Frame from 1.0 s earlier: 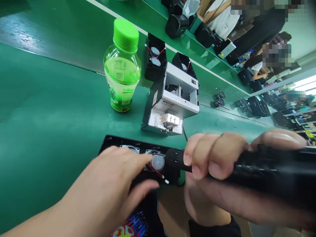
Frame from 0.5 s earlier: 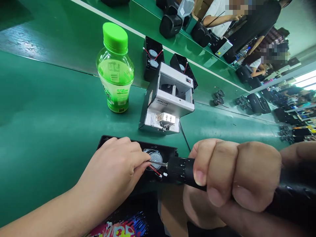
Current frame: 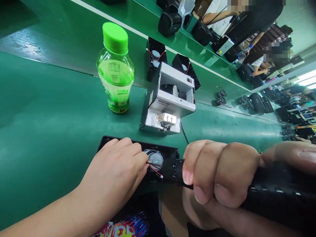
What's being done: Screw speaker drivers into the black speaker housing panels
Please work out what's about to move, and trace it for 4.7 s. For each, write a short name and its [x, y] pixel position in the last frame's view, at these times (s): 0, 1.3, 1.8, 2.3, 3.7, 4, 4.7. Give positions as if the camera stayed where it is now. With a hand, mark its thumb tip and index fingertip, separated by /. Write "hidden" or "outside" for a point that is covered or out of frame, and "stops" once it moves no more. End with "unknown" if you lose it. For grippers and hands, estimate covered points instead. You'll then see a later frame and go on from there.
black electric screwdriver: hidden hidden hidden [267, 144] hidden hidden [247, 183]
black speaker housing with two drivers: [138, 160] [141, 161] [154, 165] [130, 163] [129, 161] [132, 162] [132, 163]
left hand: [143, 158]/[140, 170] [138, 150]/[136, 159] [170, 97]/[177, 91] [106, 174]/[101, 133] [112, 173]/[107, 134] stops

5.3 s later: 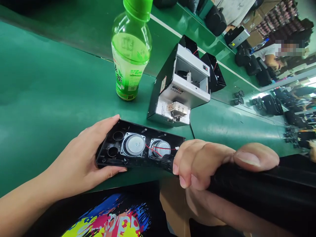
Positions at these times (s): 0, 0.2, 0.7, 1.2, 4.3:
black electric screwdriver: [247, 186] [239, 181] hidden hidden outside
black speaker housing with two drivers: [139, 147] [139, 147] [138, 148] [138, 147] [150, 152]
left hand: [122, 162]/[116, 117] [122, 162]/[116, 117] [123, 162]/[117, 115] [123, 158]/[118, 116] [149, 161]/[155, 144]

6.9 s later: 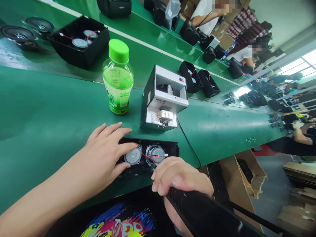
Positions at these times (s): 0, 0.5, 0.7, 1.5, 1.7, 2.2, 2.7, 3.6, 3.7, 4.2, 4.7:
black electric screwdriver: [202, 212] [270, 178] [309, 130] [238, 113] [217, 110] [205, 111] [224, 103] [265, 84] [257, 84] [229, 166] [196, 166]
left hand: [123, 159]/[135, 148] [123, 157]/[136, 146] [124, 158]/[134, 146] [125, 159]/[135, 148] [127, 160]/[136, 149] [128, 162]/[136, 151] [127, 162]/[136, 149] [127, 162]/[131, 152] [127, 162]/[131, 152] [126, 162]/[133, 150] [129, 163]/[132, 152]

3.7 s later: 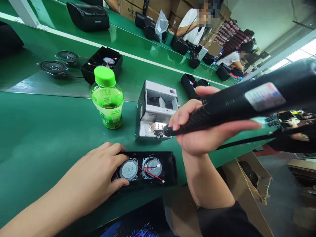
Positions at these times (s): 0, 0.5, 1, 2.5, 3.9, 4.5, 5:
black electric screwdriver: [232, 107] [210, 200] [179, 197] [210, 204] [174, 137] [160, 138] [168, 138]
black speaker housing with two drivers: [137, 170] [137, 170] [138, 171] [137, 171] [146, 171] stops
left hand: [122, 178]/[127, 167] [122, 179]/[128, 164] [125, 180]/[128, 167] [123, 178]/[131, 162] [132, 196]/[131, 146] [134, 195]/[133, 147] [133, 192]/[132, 146]
right hand: [277, 94]/[191, 91] [237, 191]/[196, 187] [185, 183]/[162, 183] unknown

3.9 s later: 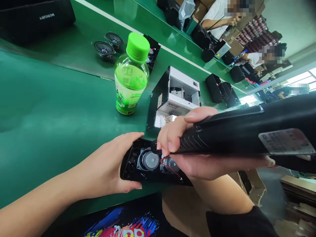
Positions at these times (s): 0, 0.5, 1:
black electric screwdriver: [242, 132] [220, 130] [215, 132]

